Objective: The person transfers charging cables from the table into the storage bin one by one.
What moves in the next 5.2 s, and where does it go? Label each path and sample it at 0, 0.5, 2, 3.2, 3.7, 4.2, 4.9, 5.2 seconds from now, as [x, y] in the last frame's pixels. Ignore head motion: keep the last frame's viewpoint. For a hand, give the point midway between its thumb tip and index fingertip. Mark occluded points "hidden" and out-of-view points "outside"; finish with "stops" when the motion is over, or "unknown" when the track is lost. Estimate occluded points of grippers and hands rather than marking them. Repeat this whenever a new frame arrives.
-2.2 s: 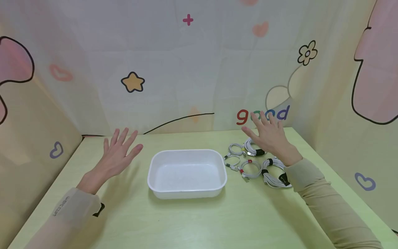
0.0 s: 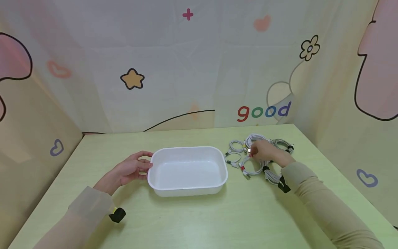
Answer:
small white cable coil with red ties: [251, 165] [252, 163] [228, 151] [201, 153] [189, 156] [178, 158] [171, 172] [171, 172]
right hand: [251, 154] [251, 152] [230, 141] [205, 143] [194, 147] [185, 149] [197, 140] [219, 141]

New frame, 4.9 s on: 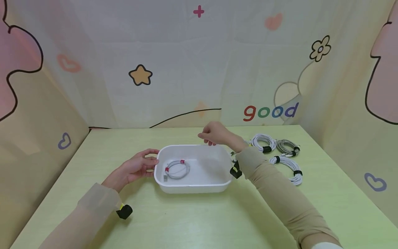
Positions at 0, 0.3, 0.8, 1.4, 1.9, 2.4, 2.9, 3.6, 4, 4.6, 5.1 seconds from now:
thin white cable coil with green ties: [237, 158] [237, 158] [237, 158] [241, 158] [241, 150] [231, 145] [215, 153] [202, 165] [199, 168] [195, 177] [195, 177]
right hand: [204, 138] [225, 140] [247, 150] [244, 149] [244, 142] [235, 138] [220, 144] [206, 153] [203, 157] [225, 140] [238, 148]

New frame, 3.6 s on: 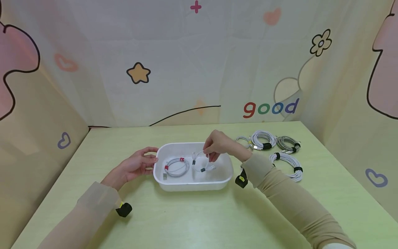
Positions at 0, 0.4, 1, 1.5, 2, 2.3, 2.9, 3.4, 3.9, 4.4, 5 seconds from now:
thin white cable coil with green ties: [201, 163] [198, 166] [195, 175] stops
small white cable coil with yellow tie: [243, 142] [243, 142] [243, 142] [243, 142] [239, 147] [239, 148] [236, 146] [231, 141] [226, 138] [224, 136] [206, 145]
right hand: [206, 151] [202, 155] [225, 137] [237, 145] [246, 144] [246, 145] [241, 143] [236, 139] [232, 134] [230, 133] [213, 142]

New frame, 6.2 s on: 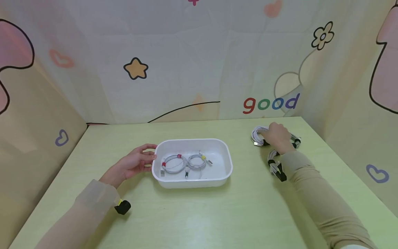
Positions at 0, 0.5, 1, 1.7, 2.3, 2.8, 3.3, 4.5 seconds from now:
large white cable coil with one black strap: [261, 136] [261, 136] [260, 135] [258, 136] [254, 134] [247, 131] [241, 129] [218, 147]
right hand: [264, 134] [264, 139] [266, 136] [264, 135] [260, 133] [253, 130] [247, 129] [225, 141]

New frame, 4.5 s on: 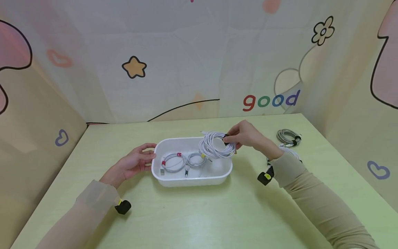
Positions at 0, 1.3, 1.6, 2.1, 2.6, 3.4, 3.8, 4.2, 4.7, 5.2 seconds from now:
large white cable coil with one black strap: [217, 145] [207, 163] stops
large white cable coil with three black straps: [289, 156] [289, 156] [289, 156] [289, 156] [283, 160] [280, 161] [271, 158] [263, 153] [254, 147] [242, 144]
right hand: [225, 139] [215, 149] [233, 136] [282, 146] [287, 156] [281, 151] [272, 148] [265, 143] [256, 138] [245, 135]

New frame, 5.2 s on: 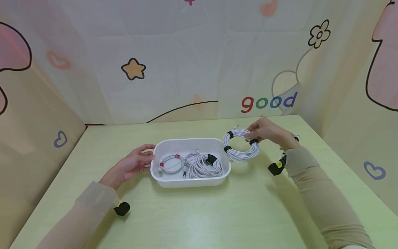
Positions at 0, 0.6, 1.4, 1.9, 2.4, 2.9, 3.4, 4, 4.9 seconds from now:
large white cable coil with three black straps: [241, 145] [225, 144] [201, 148] [188, 154] [181, 155] [175, 165] stops
gray cable coil with black strap: [292, 138] [292, 138] [292, 138] [292, 138] [292, 138] [292, 138] [292, 138] [292, 138] [284, 137]
right hand: [244, 136] [229, 135] [207, 138] [195, 142] [189, 143] [189, 142] [232, 122] [286, 130] [290, 139]

